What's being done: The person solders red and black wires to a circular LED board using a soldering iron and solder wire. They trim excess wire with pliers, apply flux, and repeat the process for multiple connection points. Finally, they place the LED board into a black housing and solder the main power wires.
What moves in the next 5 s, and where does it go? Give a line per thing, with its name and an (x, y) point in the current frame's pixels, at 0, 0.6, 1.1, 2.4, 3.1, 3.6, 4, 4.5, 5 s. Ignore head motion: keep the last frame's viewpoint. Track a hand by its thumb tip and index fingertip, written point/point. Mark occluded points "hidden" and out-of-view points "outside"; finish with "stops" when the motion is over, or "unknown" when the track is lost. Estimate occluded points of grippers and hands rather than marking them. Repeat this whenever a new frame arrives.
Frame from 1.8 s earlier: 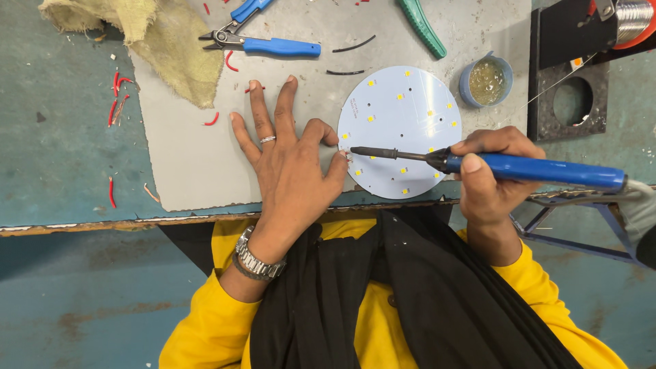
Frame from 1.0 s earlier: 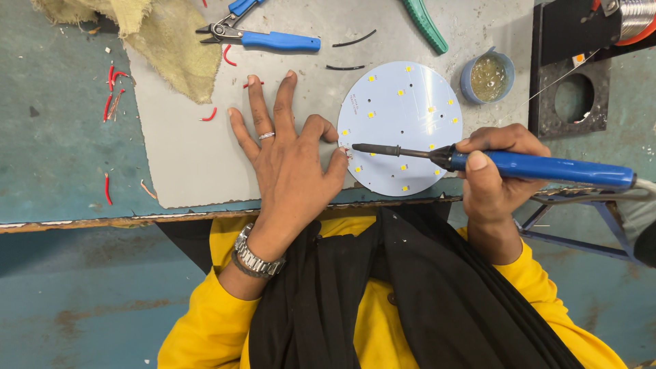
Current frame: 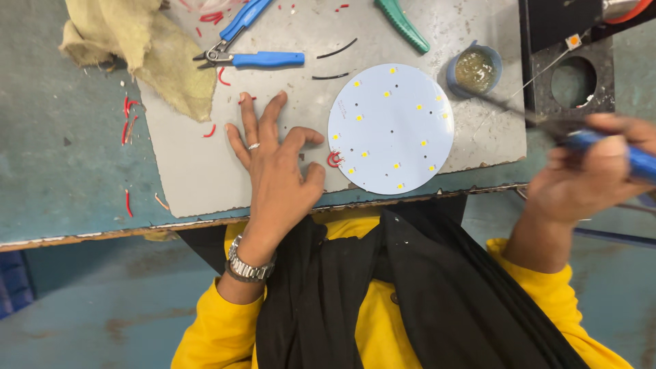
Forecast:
blue soldering iron: (579, 139) outside outside stops
round white LED board: (391, 129) (377, 139) (390, 155) (272, 121) (252, 109) stops
left hand: (311, 170)/(314, 150) (362, 181)/(319, 116) (346, 159)/(317, 74) (262, 182)/(218, 162) (260, 194)/(286, 170) (250, 198)/(263, 163) (233, 209)/(237, 202) (173, 266)/(188, 251) outside
right hand: (614, 148)/(614, 134) outside (452, 206)/(479, 164) (299, 176)/(254, 150) (296, 189)/(302, 132) (269, 171)/(269, 114) (234, 167)/(240, 99) (219, 273)/(261, 234) (356, 317)/(348, 289)

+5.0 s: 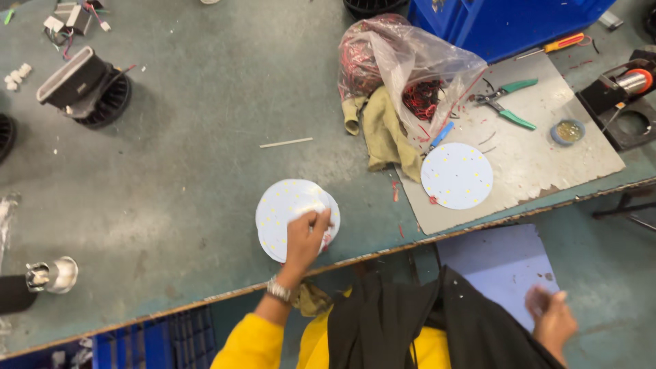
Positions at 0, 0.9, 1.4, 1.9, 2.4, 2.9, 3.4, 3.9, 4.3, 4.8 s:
stack of black finned lamp housings: (374, 5) outside outside outside (270, 14) (291, 68) (316, 99) (386, 62) stops
left hand: (328, 213)/(329, 226) outside outside (297, 18)/(303, 21) (277, 80)/(277, 79) (311, 133)/(305, 137) (347, 170)/(338, 172) (361, 192)/(362, 189) (424, 164)/(421, 143) (415, 75)/(411, 91)
right hand: (566, 278)/(544, 274) (536, 196)/(529, 205) (533, 202)/(524, 210) (534, 201)/(524, 209) (541, 196)/(533, 202) (551, 194)/(545, 199) (553, 193)/(548, 198) (501, 164)/(545, 143) (470, 91)/(478, 68) (460, 41)/(462, 59)

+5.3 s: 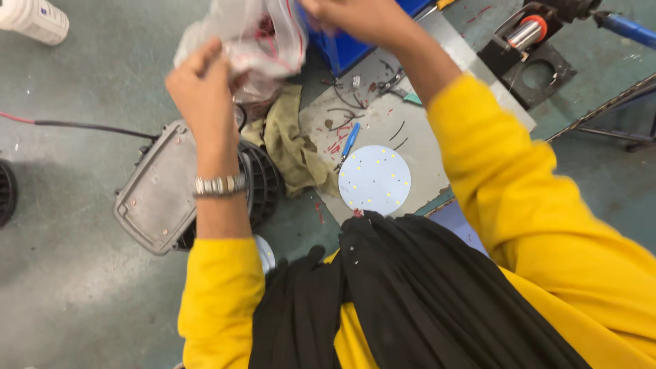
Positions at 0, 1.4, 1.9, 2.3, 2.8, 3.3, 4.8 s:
clear plastic bag of red and black wires: (249, 43) (283, 73) (279, 64) (273, 75) (274, 81) (280, 81) (280, 82)
left hand: (219, 52)/(221, 37) (245, 59)/(257, 21) (207, 60)/(224, 47) (213, 62)/(216, 27) (224, 81)/(222, 49) (247, 84)/(241, 48) (279, 100)/(276, 67)

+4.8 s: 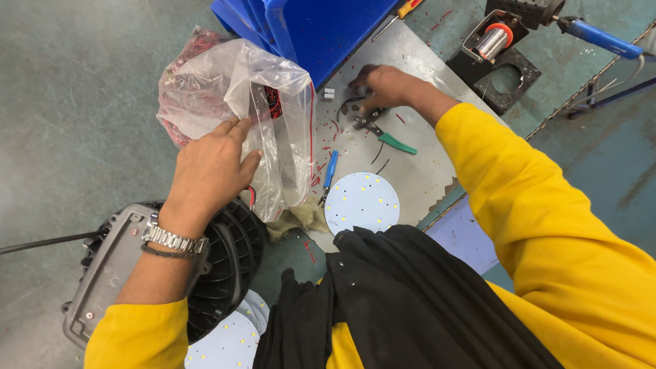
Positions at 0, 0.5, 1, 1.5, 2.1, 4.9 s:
clear plastic bag of red and black wires: (244, 115) (243, 116) (246, 103) (241, 108) (241, 112) outside
left hand: (257, 155)/(246, 118) (255, 149)/(241, 115) (218, 130)/(186, 62) (217, 142)/(183, 78) (223, 153)/(189, 91) outside
right hand: (363, 109)/(349, 89) (368, 99)/(367, 98) (345, 81)/(349, 75) (394, 102)/(398, 97) (390, 140)/(392, 132) unknown

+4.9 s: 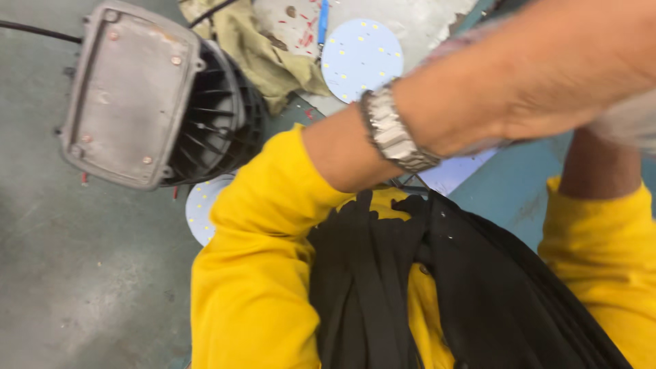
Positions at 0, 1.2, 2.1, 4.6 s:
round white LED board: (362, 59) (362, 59) (362, 59) (373, 50)
clear plastic bag of red and black wires: (625, 118) (425, 236) hidden hidden
left hand: (615, 108)/outside (425, 219)/(418, 221) (343, 119)/(341, 125) (240, 71)/(200, 55)

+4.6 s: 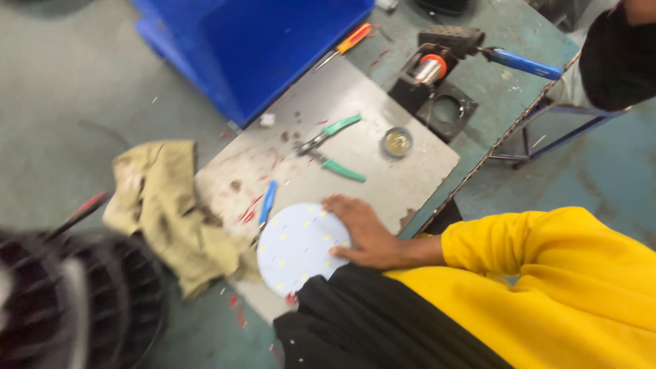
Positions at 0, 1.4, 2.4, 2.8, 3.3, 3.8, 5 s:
round white LED board: (303, 249) (437, 95) (417, 99) (371, 165) (353, 152) (362, 169) (356, 165)
round black lamp housing: hidden (334, 232) (363, 203) (349, 213) (363, 224) (360, 219) (366, 215)
left hand: (114, 283)/(51, 271) (303, 284)/(303, 262) (414, 269)/(407, 258) (355, 250)/(313, 222) (342, 271)/(319, 254) (346, 259)/(339, 247) (347, 248)/(342, 243)
right hand: (331, 251)/(325, 206) (494, 91)/(462, 71) (461, 87)/(455, 76) (406, 130)/(390, 114) (376, 122)/(359, 112) (366, 137)/(348, 129) (353, 134)/(335, 130)

